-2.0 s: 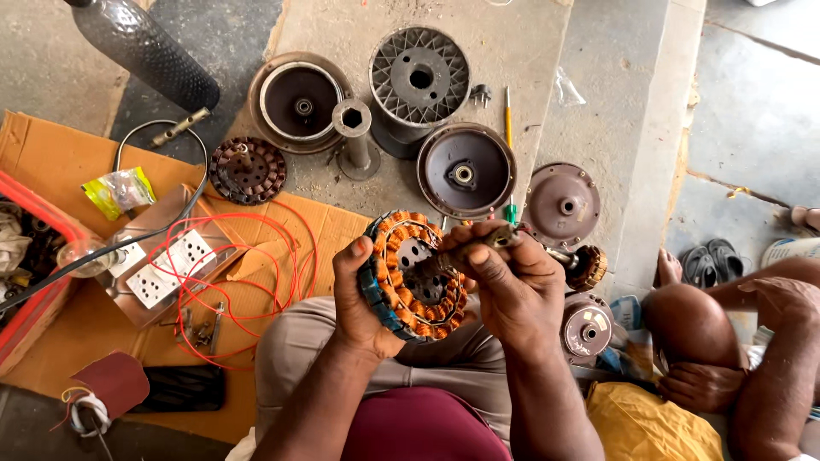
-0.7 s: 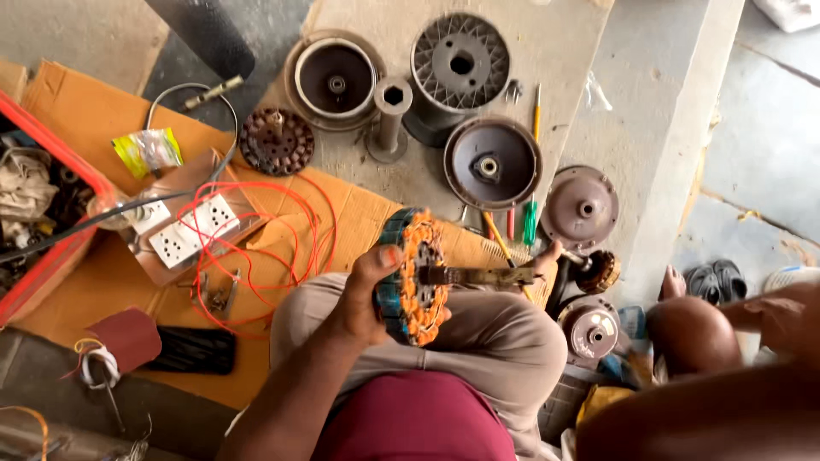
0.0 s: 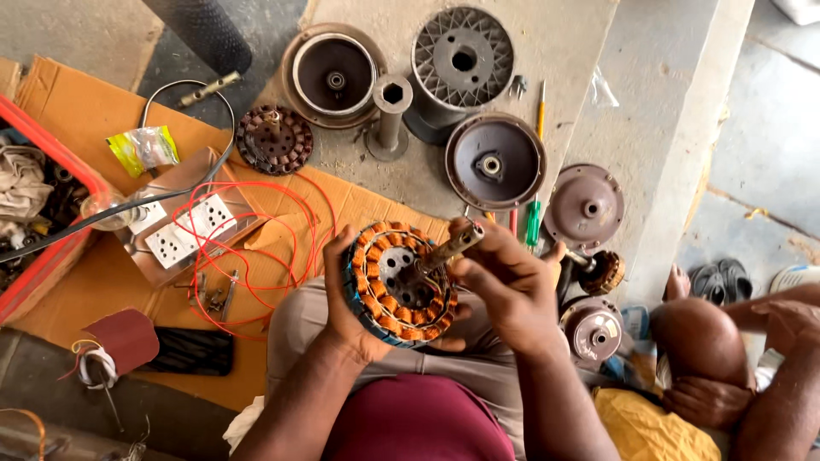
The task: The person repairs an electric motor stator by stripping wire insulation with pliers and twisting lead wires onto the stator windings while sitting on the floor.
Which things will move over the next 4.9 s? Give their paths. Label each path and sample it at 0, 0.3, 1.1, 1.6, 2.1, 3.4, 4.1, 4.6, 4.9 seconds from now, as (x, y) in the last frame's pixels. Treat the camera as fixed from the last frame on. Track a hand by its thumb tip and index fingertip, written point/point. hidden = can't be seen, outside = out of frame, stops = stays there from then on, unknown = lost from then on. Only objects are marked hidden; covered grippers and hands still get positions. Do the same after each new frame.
copper-wound stator with teal rim and steel shaft: (401, 283) (406, 287) (395, 290) (386, 280) (366, 268) (340, 258) (357, 256) (390, 256) (389, 255)
small yellow-handled craft knife: hidden hidden (392, 230) (392, 230) hidden (418, 246) (397, 244) (409, 234) (425, 250)
left hand: (342, 226)/(435, 230) (352, 227)/(446, 236) (352, 230)/(435, 239) (329, 228)/(410, 233) (317, 236)/(374, 231) (297, 229)/(345, 223) (322, 219)/(362, 221) (383, 256)/(381, 248) (386, 259)/(384, 258)
right hand: (460, 268)/(456, 246) (453, 268)/(442, 245) (427, 279)/(422, 253) (442, 233)/(428, 227) (421, 231)/(414, 226) (428, 247)/(426, 217) (383, 222)/(376, 225) (384, 228)/(386, 232) (415, 245)/(423, 225)

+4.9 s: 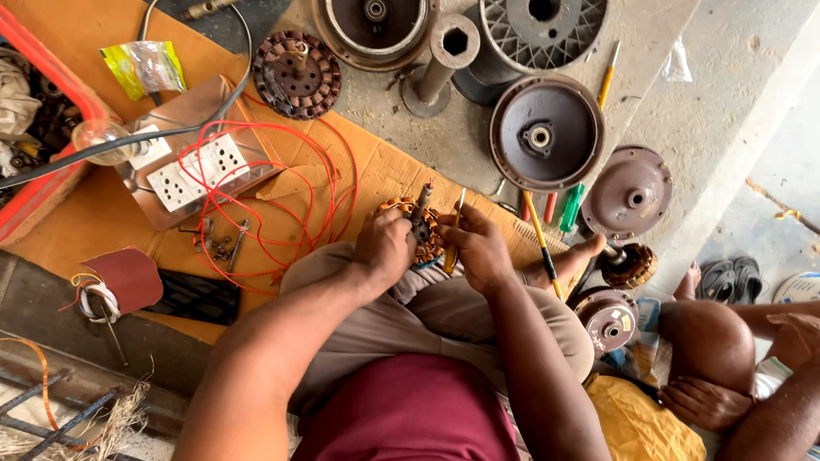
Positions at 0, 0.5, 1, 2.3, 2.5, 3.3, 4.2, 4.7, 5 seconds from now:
small yellow-handled craft knife: (455, 233) (453, 241) (448, 247) (437, 252) (441, 250) stops
left hand: (409, 234)/(407, 232) (402, 234)/(401, 227) (401, 227)/(395, 234) (398, 225)/(392, 225) (403, 216)/(389, 212) (401, 222)/(392, 217) stops
right hand: (443, 226)/(453, 202) (449, 248)/(451, 227) (446, 253)/(444, 240) (433, 250)/(434, 251) (435, 249)/(437, 245) (433, 251)/(427, 245) (431, 252)/(427, 247) (433, 243)/(429, 240) (434, 246)/(431, 245)

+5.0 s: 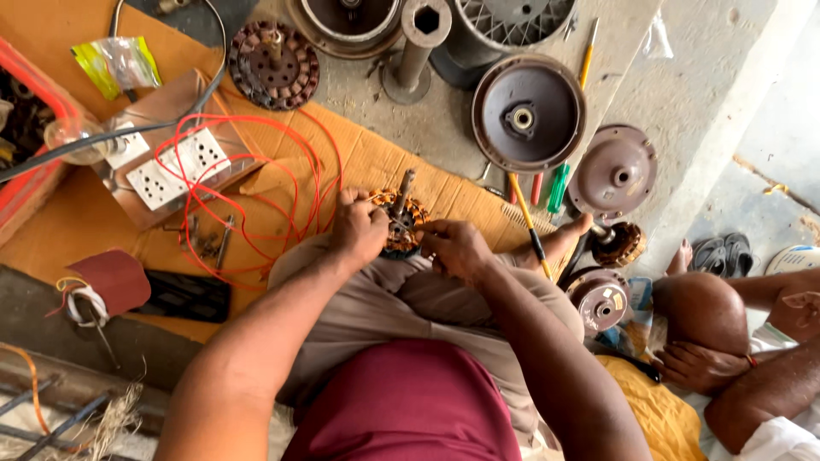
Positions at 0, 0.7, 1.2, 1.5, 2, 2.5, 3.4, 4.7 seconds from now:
copper-wound stator with teal rim and steel shaft: (396, 223) (395, 221) (393, 220) (390, 220) (394, 222) (393, 226) (395, 224) (382, 201)
small yellow-handled craft knife: (423, 232) (421, 232) (421, 226) (416, 228) (421, 225) (417, 230) (419, 229) (414, 217)
right hand: (418, 234)/(415, 233) (412, 234)/(412, 235) (415, 230)/(413, 225) (411, 231)/(409, 229) (415, 229)/(413, 224) (410, 230)/(410, 225) (413, 232)/(413, 225) (411, 222)/(411, 212)

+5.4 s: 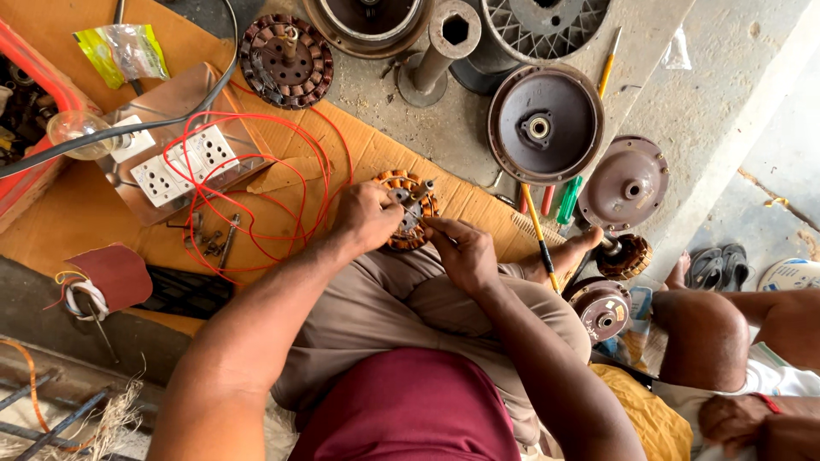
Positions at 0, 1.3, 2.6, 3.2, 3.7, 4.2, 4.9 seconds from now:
left hand: (394, 204)/(391, 208) (389, 212)/(384, 216) (381, 216)/(382, 215) (362, 196)/(368, 193) (386, 184)/(381, 173) (375, 212)/(386, 207) (387, 210)/(380, 212)

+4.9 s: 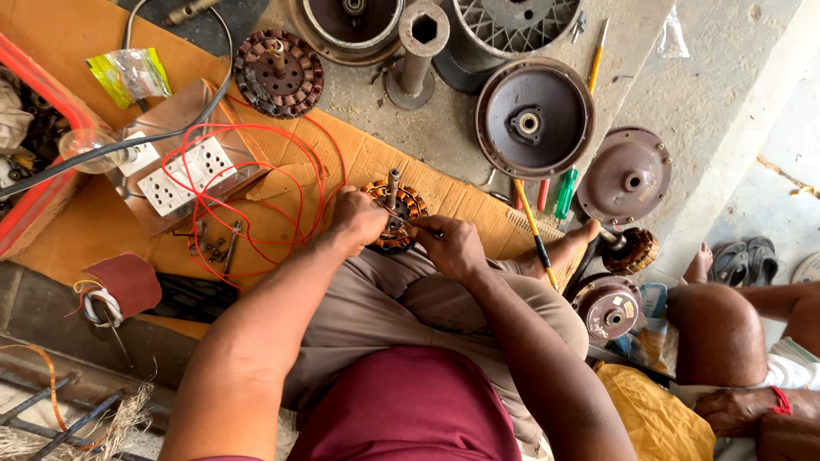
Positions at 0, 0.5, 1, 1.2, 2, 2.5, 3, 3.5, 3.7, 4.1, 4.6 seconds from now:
small yellow-handled craft knife: (425, 229) (424, 229) (426, 225) (426, 229) (425, 233) (432, 236) (437, 207) (433, 222) (426, 220) (423, 217) (418, 214)
left hand: (380, 214)/(375, 216) (385, 202)/(368, 211) (387, 199)/(370, 202) (390, 214)/(380, 216) (388, 215)/(384, 210) (383, 226)/(380, 211) (386, 224)/(384, 213) (406, 192)/(395, 171) (408, 188)/(403, 162) stops
right hand: (415, 230)/(415, 221) (410, 230)/(411, 221) (418, 230)/(418, 221) (415, 228)/(415, 218) (431, 245)/(429, 228) (427, 241)/(428, 228) (430, 216)/(439, 204) (426, 219)/(424, 200) (422, 230)/(422, 212) (421, 228)/(421, 211) (420, 219)/(409, 204)

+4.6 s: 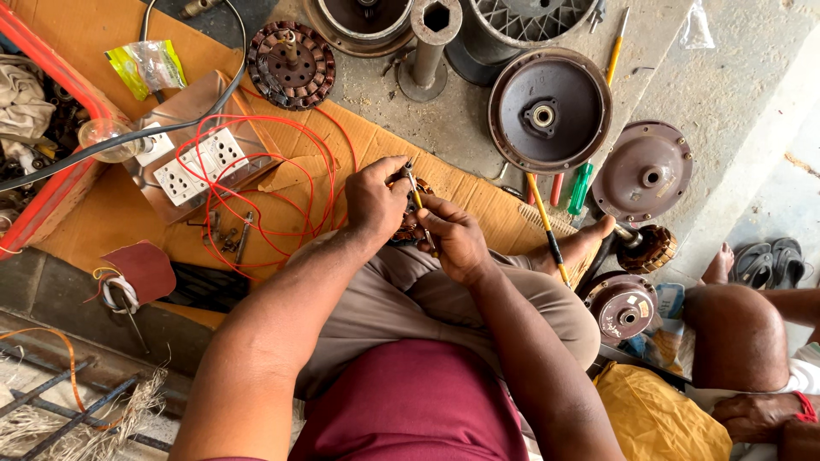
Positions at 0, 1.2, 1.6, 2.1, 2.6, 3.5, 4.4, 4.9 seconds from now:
copper-wound stator with teal rim and steel shaft: (405, 213) (401, 212) (393, 212) (385, 206) stops
small yellow-handled craft knife: (420, 209) (448, 193) (432, 172) (424, 172) (438, 179) (424, 212) (434, 157) (410, 154)
left hand: (406, 179)/(405, 158) (410, 184)/(407, 171) (412, 184)/(407, 165) (420, 187)/(419, 169) (424, 188)/(422, 168) (416, 186)/(412, 166) (396, 186)/(401, 171) (384, 204)/(380, 192)
right hand: (422, 214)/(412, 199) (450, 202)/(454, 183) (435, 172)/(436, 170) (441, 172)/(437, 179) (445, 177)/(442, 184) (422, 221)/(424, 203) (403, 173)/(420, 173) (398, 165)/(406, 171)

